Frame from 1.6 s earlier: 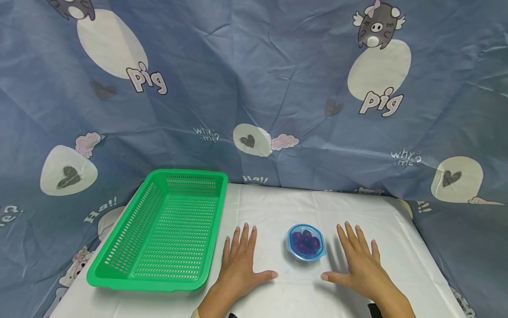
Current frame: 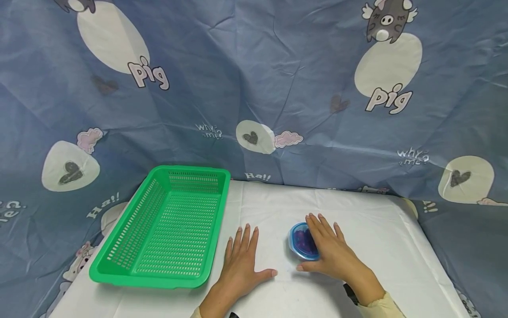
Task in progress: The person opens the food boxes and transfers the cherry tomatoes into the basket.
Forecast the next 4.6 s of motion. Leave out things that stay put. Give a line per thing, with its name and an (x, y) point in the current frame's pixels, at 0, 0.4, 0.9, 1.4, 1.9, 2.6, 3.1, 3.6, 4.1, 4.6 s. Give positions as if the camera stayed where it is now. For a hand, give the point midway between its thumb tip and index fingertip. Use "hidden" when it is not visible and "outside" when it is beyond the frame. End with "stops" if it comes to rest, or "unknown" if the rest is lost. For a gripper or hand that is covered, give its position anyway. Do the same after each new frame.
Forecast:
blue plastic lid: (306, 241) (306, 241) (306, 241) (307, 241) (308, 241) (313, 243) (325, 244) (348, 249) (368, 259) (376, 266)
right hand: (297, 241) (295, 241) (296, 242) (298, 242) (300, 243) (306, 243) (318, 244) (340, 248) (359, 258) (366, 266)

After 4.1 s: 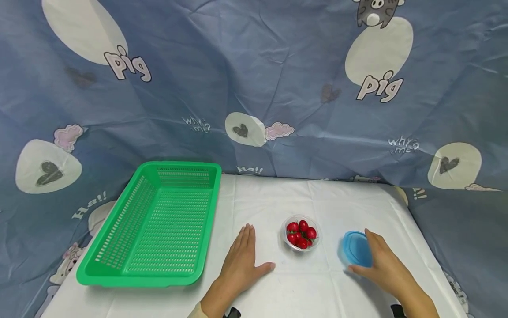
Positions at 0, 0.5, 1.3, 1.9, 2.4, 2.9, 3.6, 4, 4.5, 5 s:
blue plastic lid: (360, 249) (367, 255) stops
red cherry tomato: (311, 233) (311, 233) (311, 233) (311, 233) (311, 233) (312, 233) (311, 230) (304, 222) (293, 219) (277, 221)
right hand: (351, 247) (358, 255) (359, 254) (362, 252) (337, 246) (335, 246) (330, 245) (321, 241) (304, 235) (297, 234)

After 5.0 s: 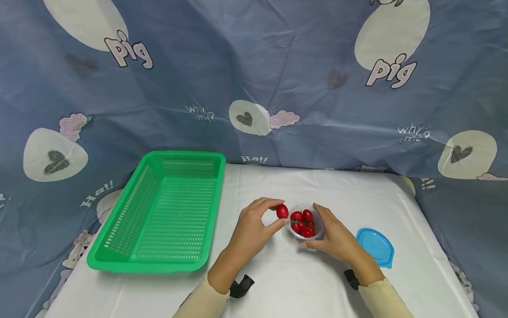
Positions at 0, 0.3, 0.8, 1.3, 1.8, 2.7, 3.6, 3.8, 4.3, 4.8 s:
red cherry tomato: (282, 211) (271, 212) (227, 198) (191, 188) (194, 180) (200, 188) (200, 191) stops
left hand: (281, 212) (270, 213) (225, 200) (189, 189) (192, 182) (198, 189) (197, 191) (197, 190) (197, 182) (236, 177)

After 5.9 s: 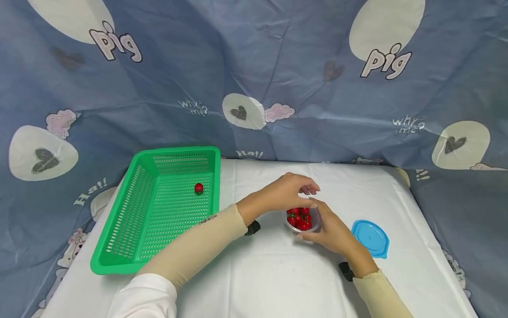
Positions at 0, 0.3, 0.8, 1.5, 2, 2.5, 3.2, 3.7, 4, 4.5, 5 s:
red cherry tomato: (304, 225) (304, 225) (305, 226) (308, 221) (308, 214) (299, 204) (239, 176) (201, 177) (192, 185) (191, 196) (190, 195)
left hand: (309, 200) (302, 217) (296, 226) (301, 223) (301, 217) (293, 208) (236, 180) (197, 180) (188, 188) (187, 198) (186, 197)

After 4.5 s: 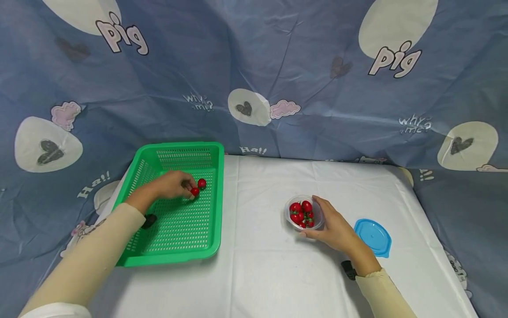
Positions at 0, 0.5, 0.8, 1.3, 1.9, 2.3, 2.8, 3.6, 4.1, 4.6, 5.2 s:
left hand: (190, 194) (189, 193) (188, 190) (199, 178) (241, 175) (275, 192) (294, 209) (294, 218) (293, 219) (290, 219) (295, 218)

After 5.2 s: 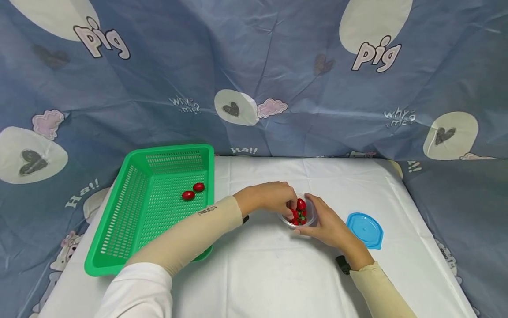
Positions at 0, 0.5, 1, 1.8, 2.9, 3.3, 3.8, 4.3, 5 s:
red cherry tomato: (293, 211) (290, 203) (267, 185) (203, 176) (182, 186) (185, 189) (185, 191) (184, 192) hidden
left hand: (286, 216) (285, 205) (261, 187) (199, 176) (179, 187) (182, 189) (183, 187) (184, 169) (239, 170)

